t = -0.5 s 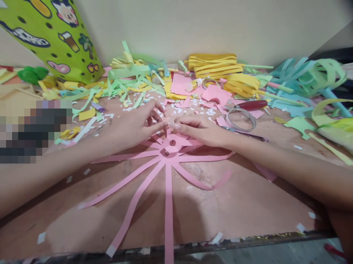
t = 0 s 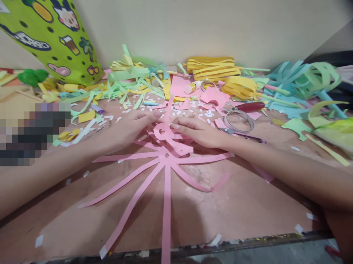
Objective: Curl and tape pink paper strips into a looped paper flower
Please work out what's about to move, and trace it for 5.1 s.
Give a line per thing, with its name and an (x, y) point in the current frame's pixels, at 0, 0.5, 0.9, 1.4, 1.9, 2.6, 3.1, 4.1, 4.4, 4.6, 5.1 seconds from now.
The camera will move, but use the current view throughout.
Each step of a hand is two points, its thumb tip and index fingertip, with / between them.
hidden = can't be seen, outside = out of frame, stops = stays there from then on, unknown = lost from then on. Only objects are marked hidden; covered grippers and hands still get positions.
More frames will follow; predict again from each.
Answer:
pink paper strip flower: (168, 150) (170, 152) (170, 152) (170, 155) (170, 156) (170, 156) stops
left hand: (166, 117)/(164, 131) (172, 129)/(167, 134) (175, 135)/(168, 141) (166, 133)/(157, 127) (163, 137)/(158, 137) (164, 140)/(155, 145) (164, 139)/(162, 145) (164, 141)/(164, 147) stops
right hand: (171, 126)/(173, 135) (176, 117)/(168, 122) (176, 119)/(170, 124) (172, 130)/(173, 141) (170, 134)/(172, 143) (170, 139)/(173, 147) (170, 135)/(170, 146) (171, 140)/(178, 148) stops

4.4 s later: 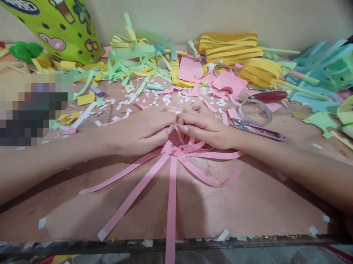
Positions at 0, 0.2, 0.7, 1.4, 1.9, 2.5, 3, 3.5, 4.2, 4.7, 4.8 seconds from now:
right hand: (179, 128)/(184, 138) (179, 128)/(184, 138) (179, 129)/(186, 138) (180, 131)/(188, 139) (179, 131)/(184, 140) (177, 128)/(186, 138) (178, 130)/(187, 138) (179, 120)/(175, 133) (179, 122)/(172, 130) (184, 113)/(170, 123) (186, 110)/(174, 127)

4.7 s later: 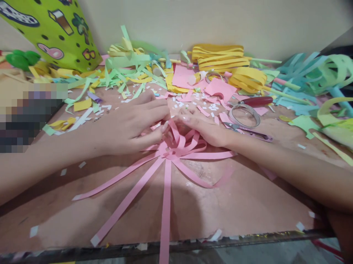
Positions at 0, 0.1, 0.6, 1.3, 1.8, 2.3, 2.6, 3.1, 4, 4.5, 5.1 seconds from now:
pink paper strip flower: (170, 151) (170, 151) (172, 151) (172, 146) (177, 153) (174, 148) (173, 147) (169, 156) stops
left hand: (166, 128)/(163, 132) (165, 131)/(170, 130) (170, 140)/(170, 127) (172, 125)/(169, 126) (181, 159)/(176, 151) (180, 134)/(173, 127) (177, 134)/(178, 137) (182, 156)/(180, 160) (177, 155)/(185, 152) (182, 158)/(183, 159) (182, 163)/(172, 166)
right hand: (177, 118)/(165, 127) (179, 115)/(168, 131) (176, 120)/(178, 130) (179, 106)/(182, 120) (178, 108)/(183, 121) (178, 108)/(184, 121) (182, 110)/(185, 124) (176, 141)/(181, 146) (175, 146)/(183, 148) stops

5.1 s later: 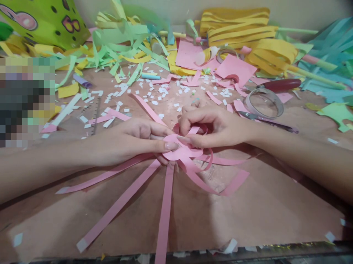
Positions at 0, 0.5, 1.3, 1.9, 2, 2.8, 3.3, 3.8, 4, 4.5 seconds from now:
pink paper strip flower: (174, 155) (175, 155) (175, 155) (177, 152) (179, 150) (181, 146) (181, 150) stops
left hand: (191, 163)/(179, 170) (188, 159)/(179, 162) (183, 158)/(181, 165) (180, 139)/(179, 146) unknown
right hand: (182, 143)/(190, 142) (182, 143)/(189, 143) (185, 140)/(189, 140) (185, 136)/(191, 141) (187, 128)/(193, 139) (179, 94)/(178, 72) (176, 121)/(171, 125) (174, 121)/(169, 129) (172, 123)/(168, 130) (173, 126)/(170, 134)

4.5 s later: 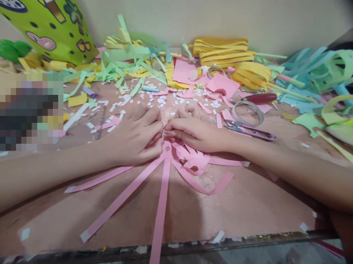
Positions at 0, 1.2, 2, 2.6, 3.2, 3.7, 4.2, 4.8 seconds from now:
pink paper strip flower: (174, 153) (174, 153) (173, 152) (174, 150) (189, 151) (191, 141) (182, 148) (185, 156)
left hand: (161, 137)/(156, 137) (161, 137)/(156, 142) (160, 135)/(158, 143) (151, 116)/(138, 123) (200, 169)/(186, 157) (197, 135)/(196, 134) (182, 143)/(180, 151) (186, 161)/(179, 174)
right hand: (169, 131)/(166, 138) (168, 132)/(170, 140) (170, 133)/(170, 142) (169, 119)/(159, 125) (180, 95)/(169, 91) (192, 84)/(183, 75) (179, 104)/(168, 95) (171, 100)/(167, 103)

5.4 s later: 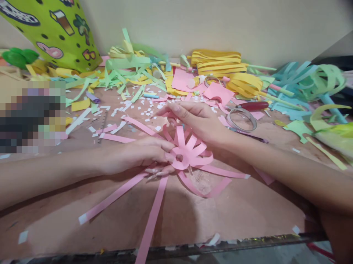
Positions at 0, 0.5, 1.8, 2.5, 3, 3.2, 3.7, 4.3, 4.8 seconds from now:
pink paper strip flower: (181, 156) (172, 156) (169, 157) (173, 167) (173, 165) (173, 164) (171, 164) (169, 164) (170, 154)
left hand: (182, 163)/(171, 172) (179, 152)/(167, 159) (177, 154)/(156, 162) (175, 164)/(151, 169) (170, 163)/(162, 171) (172, 166)/(154, 169) (172, 162)/(151, 169) (172, 163)/(161, 168) (173, 145)/(163, 148)
right hand: (169, 102)/(156, 116) (168, 106)/(160, 120) (175, 125)/(165, 126) (167, 129)/(158, 125) (169, 157)/(156, 153) (172, 155)/(164, 150) (169, 142)/(162, 141) (168, 138)/(154, 135) (176, 94)/(166, 105)

